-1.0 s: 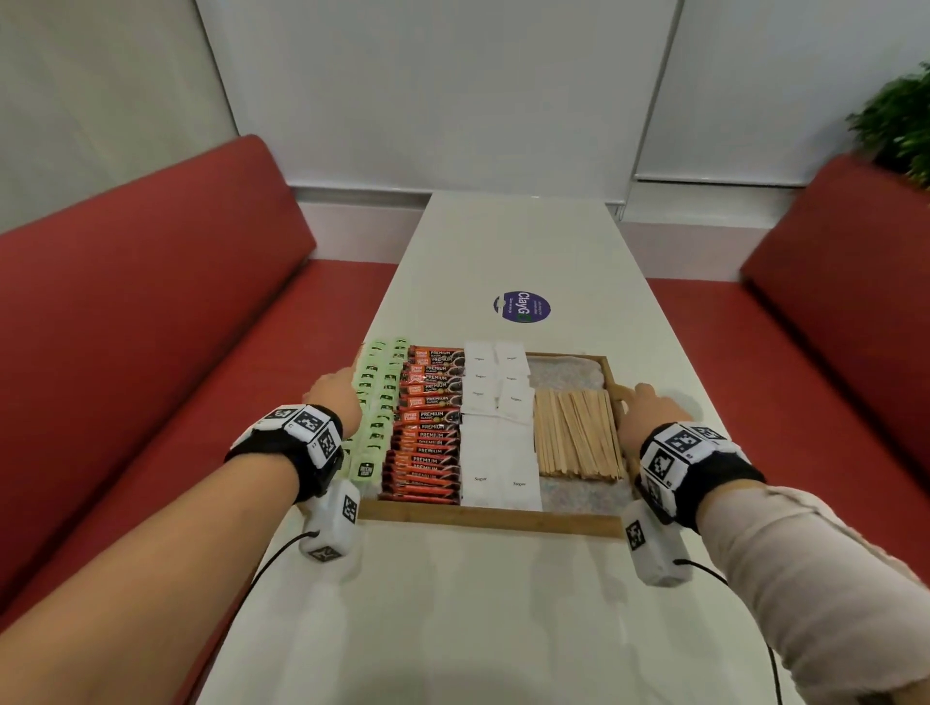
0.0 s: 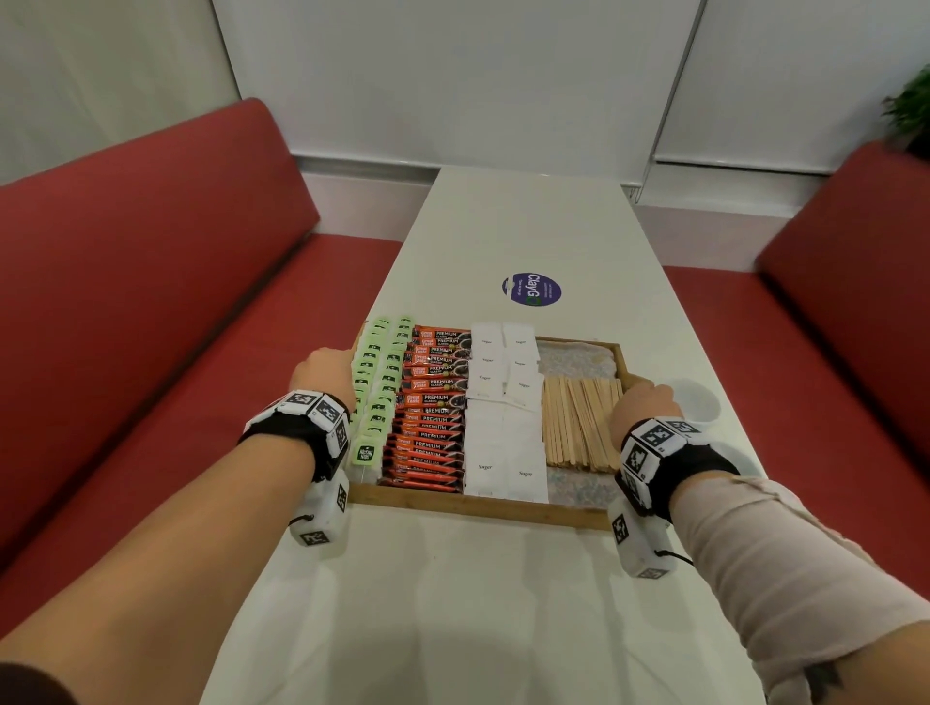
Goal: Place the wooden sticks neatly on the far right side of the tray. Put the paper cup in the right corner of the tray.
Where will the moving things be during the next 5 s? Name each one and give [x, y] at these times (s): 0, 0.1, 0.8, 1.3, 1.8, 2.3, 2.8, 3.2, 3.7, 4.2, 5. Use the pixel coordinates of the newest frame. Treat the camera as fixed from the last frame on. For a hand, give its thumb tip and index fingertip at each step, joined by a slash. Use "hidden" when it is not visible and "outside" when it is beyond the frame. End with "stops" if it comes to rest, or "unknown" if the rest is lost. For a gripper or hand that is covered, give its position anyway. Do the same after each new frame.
wooden tray of packets and stir sticks: [487, 422] [486, 419] [488, 365] [489, 338] [490, 331] [490, 333] [482, 332] stops
white paper cup with dark print: [695, 403] [695, 403] [695, 403] [695, 403] [695, 403] [695, 403] [695, 403] [695, 403] [715, 410] [705, 388] [682, 372]
left hand: [347, 362]/[341, 379] [347, 357]/[343, 375] [367, 319]/[376, 318] [380, 294]/[381, 297] [379, 289]/[377, 284] [377, 298]/[380, 289] [513, 320]/[524, 295] [636, 371]/[651, 337] [702, 428]/[716, 370] [691, 408]/[693, 345] [724, 512]/[773, 475]
right hand: [631, 411]/[648, 393] [630, 408]/[646, 391] [615, 353]/[627, 345] [606, 322]/[620, 317] [602, 320]/[616, 313] [605, 328]/[615, 309] [650, 352]/[661, 344] [714, 399]/[724, 382] [682, 467]/[719, 432] [690, 416]/[713, 380] [678, 397]/[683, 361]

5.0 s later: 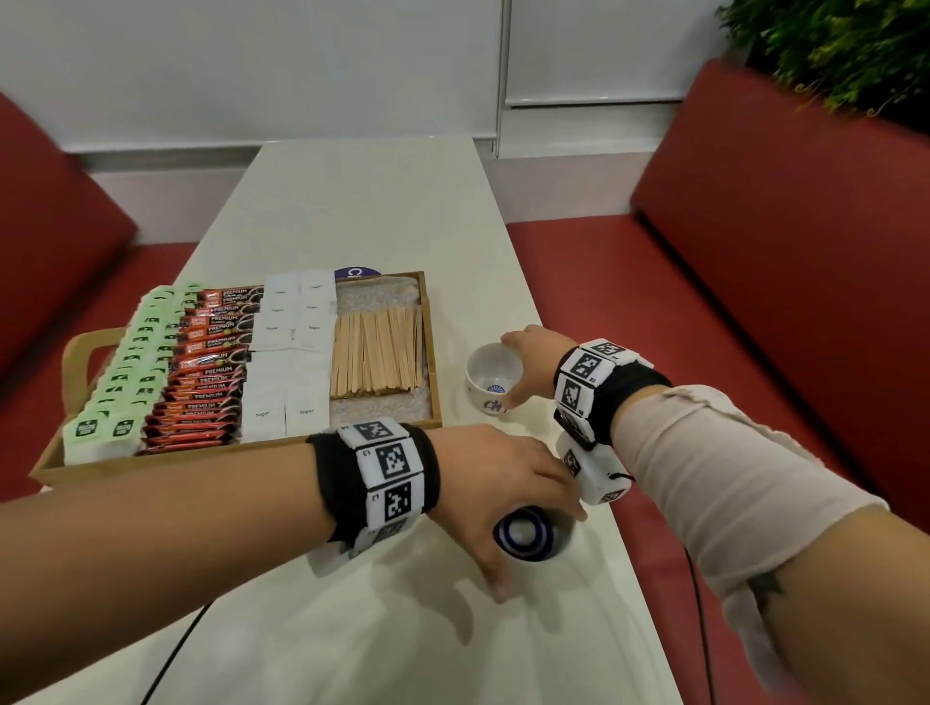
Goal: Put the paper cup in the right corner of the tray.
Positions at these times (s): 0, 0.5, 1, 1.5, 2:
white paper cup with dark print: [494, 378] [484, 346] [472, 321] [464, 312] [459, 308]
white cup with blue rings inside: [532, 532] [512, 450] [499, 397] [486, 375] [478, 367]
left hand: [515, 587]/[583, 509] [511, 461]/[560, 415] [496, 406]/[521, 363] [481, 390]/[484, 379] [469, 382]/[463, 381]
right hand: [498, 408]/[507, 356] [497, 374]/[492, 319] [491, 335]/[483, 296] [478, 332]/[486, 295] [473, 326]/[485, 298]

